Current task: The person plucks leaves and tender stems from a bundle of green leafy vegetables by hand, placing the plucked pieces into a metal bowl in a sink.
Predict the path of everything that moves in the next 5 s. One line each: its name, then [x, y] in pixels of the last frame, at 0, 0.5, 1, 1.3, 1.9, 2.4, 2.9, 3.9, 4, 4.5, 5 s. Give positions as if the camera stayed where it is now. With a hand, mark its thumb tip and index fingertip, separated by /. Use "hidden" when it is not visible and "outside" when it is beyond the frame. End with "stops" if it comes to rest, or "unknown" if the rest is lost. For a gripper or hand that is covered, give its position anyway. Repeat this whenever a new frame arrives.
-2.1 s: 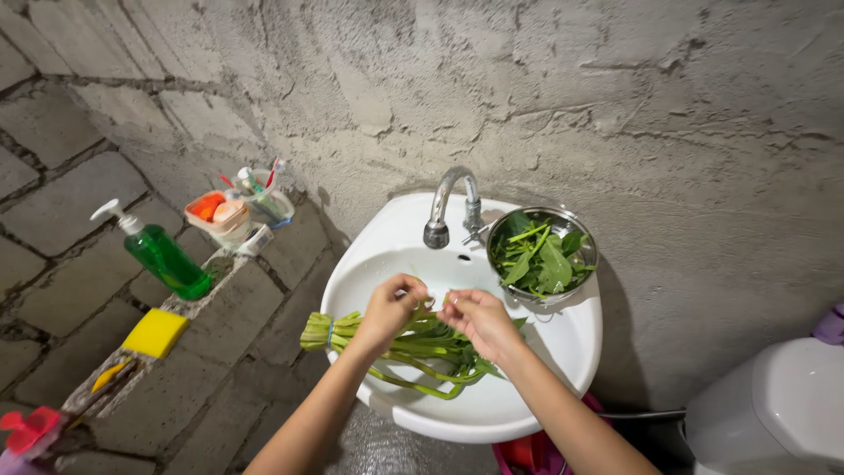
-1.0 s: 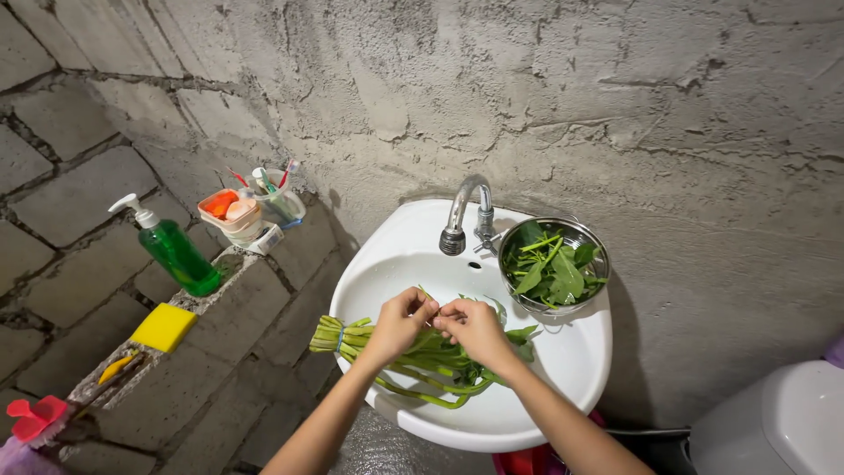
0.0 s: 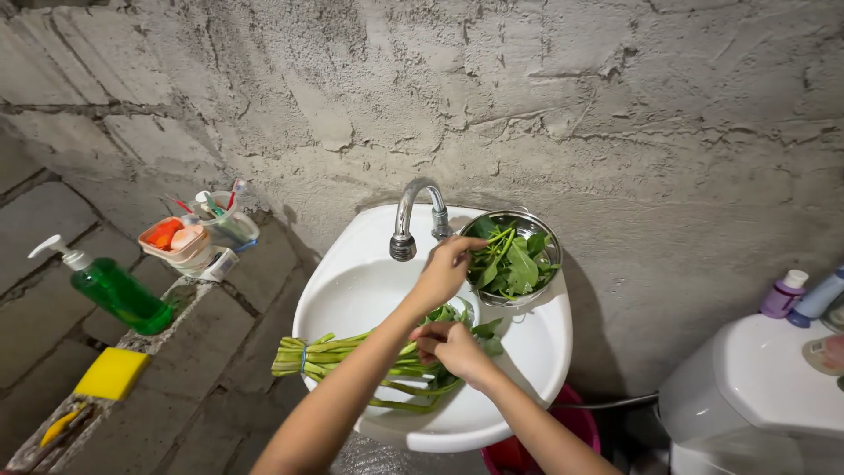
left hand: [467, 258]/[483, 243] [383, 359]/[384, 346] [385, 352]/[378, 343] [380, 350]/[375, 348] [394, 358]/[396, 337] [397, 373]/[390, 362] [399, 347]/[392, 340] [397, 343]/[393, 337] [397, 343]/[393, 336] [399, 355]/[394, 342] [399, 333]/[396, 330]
right hand: [421, 341]/[417, 341] [421, 322]/[410, 320] [389, 350]/[391, 342] [391, 339]/[391, 341] [434, 305]/[427, 294] [431, 358]/[429, 346] [441, 343]/[443, 307] [416, 358]/[408, 354] [414, 360]/[410, 355] [466, 248]/[462, 243] [419, 340]/[416, 328]

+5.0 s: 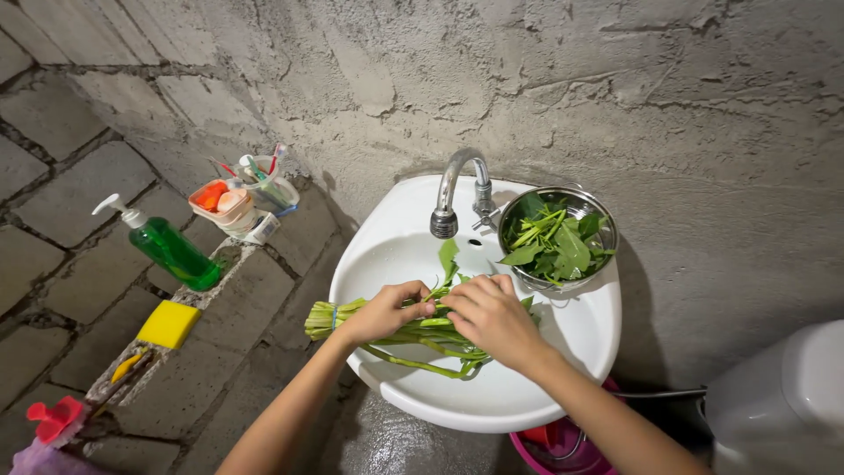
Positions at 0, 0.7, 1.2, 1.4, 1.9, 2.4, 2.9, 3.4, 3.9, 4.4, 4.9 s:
bundle of leafy green vegetables: [422, 327] [415, 324] [417, 325] [414, 331] [411, 331] [410, 331] [402, 321] stops
left hand: [432, 309]/[429, 306] [422, 312]/[418, 300] [418, 327]/[415, 314] [416, 332]/[410, 319] [409, 334]/[402, 324] [403, 332]/[398, 323] [398, 326]/[394, 314] [394, 337]/[390, 319] [391, 325]/[384, 315] stops
right hand: [453, 319]/[451, 306] [439, 301]/[436, 311] [500, 238]/[498, 226] [437, 323]/[427, 310] [430, 333]/[425, 321] [429, 320]/[434, 320] [494, 222]/[505, 195] [410, 323]/[406, 314] [395, 325]/[398, 315] [406, 311]/[408, 301] [423, 312]/[422, 297]

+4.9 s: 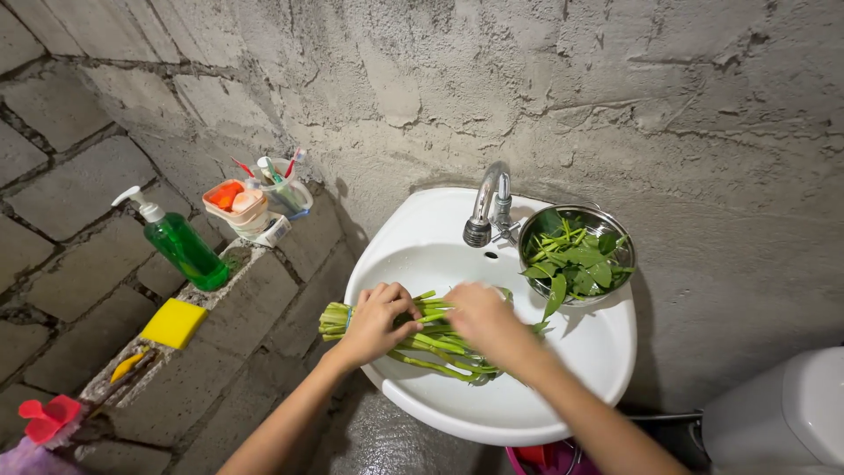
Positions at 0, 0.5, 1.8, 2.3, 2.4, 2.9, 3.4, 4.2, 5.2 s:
bundle of leafy green vegetables: [427, 330] [426, 330] [437, 332] [426, 323] [426, 325] [434, 327] [444, 335] [438, 336] [445, 333]
left hand: [419, 327]/[413, 319] [395, 348]/[409, 310] [425, 357]/[441, 303] [403, 344]/[417, 339] [419, 373]/[434, 340] [429, 318]/[429, 311] [458, 307]/[464, 299] [465, 309]/[465, 303] [463, 302]/[464, 285]
right hand: [453, 317]/[452, 303] [427, 344]/[428, 336] [541, 246]/[543, 226] [497, 332]/[484, 315] [483, 331]/[470, 313] [476, 337]/[476, 322] [509, 330]/[508, 304] [476, 317]/[477, 305] [539, 236]/[535, 229]

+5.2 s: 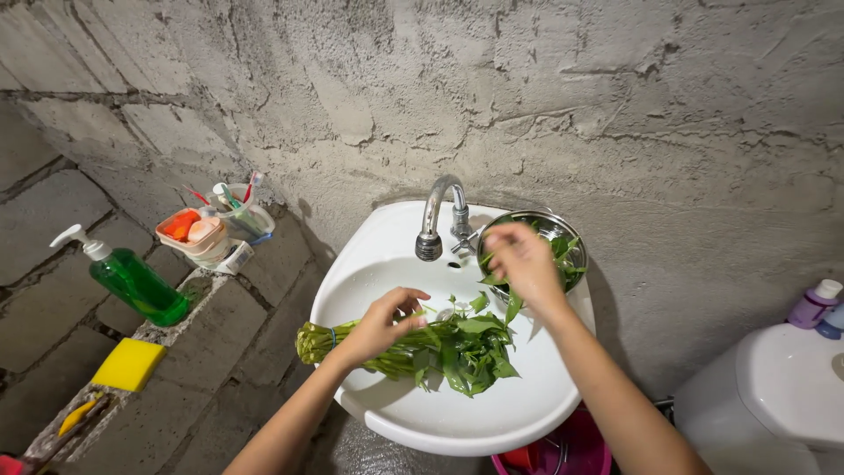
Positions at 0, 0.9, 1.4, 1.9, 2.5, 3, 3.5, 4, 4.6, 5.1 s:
left hand: [423, 313]/[425, 297] [409, 322]/[413, 312] [401, 313]/[402, 305] [398, 320]/[396, 312] [392, 315]/[396, 308] [381, 328]/[389, 316] [388, 326]/[385, 322] [392, 328]/[397, 318] [418, 344]/[424, 326] [465, 354]/[464, 342]
right hand: [489, 242]/[486, 235] [444, 324]/[447, 319] [469, 287]/[462, 289] [415, 332]/[423, 315] [408, 314]/[408, 320] [441, 299]/[442, 294] [399, 325]/[403, 322] [469, 247]/[469, 236] [496, 345]/[463, 315] [501, 344]/[491, 311]

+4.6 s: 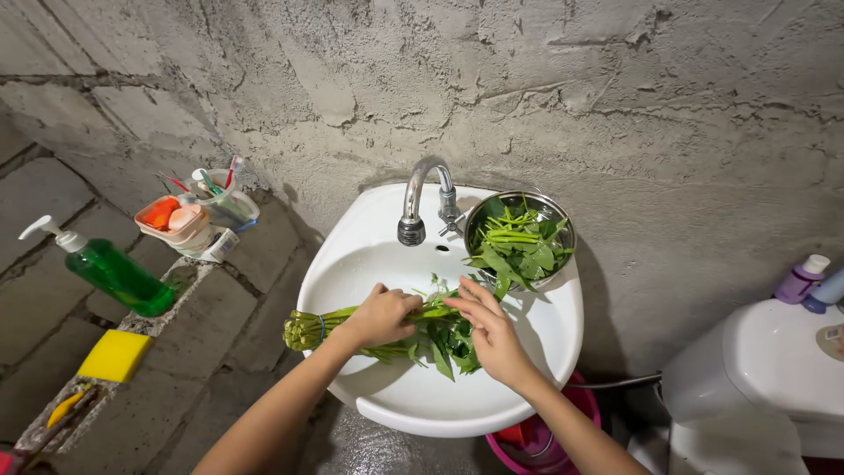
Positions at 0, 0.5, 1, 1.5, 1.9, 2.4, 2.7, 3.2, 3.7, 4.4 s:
bundle of leafy green vegetables: [393, 329] [402, 329] [407, 339] [405, 336] [393, 332] [406, 333] stops
left hand: [405, 330]/[410, 312] [449, 339]/[448, 327] [461, 334]/[454, 323] [448, 344]/[444, 336] [444, 333]/[441, 322] [425, 295]/[420, 289] [421, 295]/[416, 283] [420, 293]/[416, 283] [411, 290]/[406, 282] [405, 283]/[402, 274]
right hand: [479, 329]/[446, 301] [484, 328]/[473, 295] [485, 326]/[477, 296] [467, 333]/[469, 331] [455, 321]/[452, 323] [479, 242]/[477, 251] [487, 231]/[493, 205] [465, 287]/[465, 279] [503, 233]/[496, 229] [404, 293]/[408, 288]

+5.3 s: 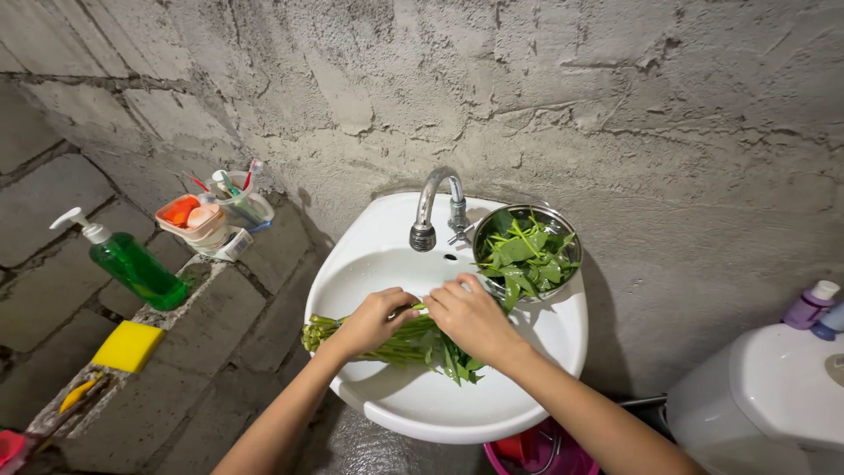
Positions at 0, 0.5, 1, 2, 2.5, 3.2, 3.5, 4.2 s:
bundle of leafy green vegetables: [404, 340] [398, 335] [403, 337] [385, 325] [378, 328] [393, 326] [389, 328] [384, 329]
metal bowl: [526, 251] [526, 251] [526, 251] [526, 251] [526, 251] [526, 251] [475, 312] [482, 322]
left hand: [418, 315]/[417, 307] [414, 321]/[414, 310] [416, 324]/[416, 323] [389, 320]/[404, 307] [408, 322]/[416, 309] [424, 291]/[429, 286] [429, 314]/[424, 310] [399, 308]/[417, 295]
right hand: [440, 316]/[432, 303] [427, 306]/[424, 309] [492, 233]/[493, 221] [455, 351]/[446, 325] [469, 326]/[457, 308] [489, 344]/[485, 308] [491, 344]/[492, 329] [519, 303]/[519, 294]

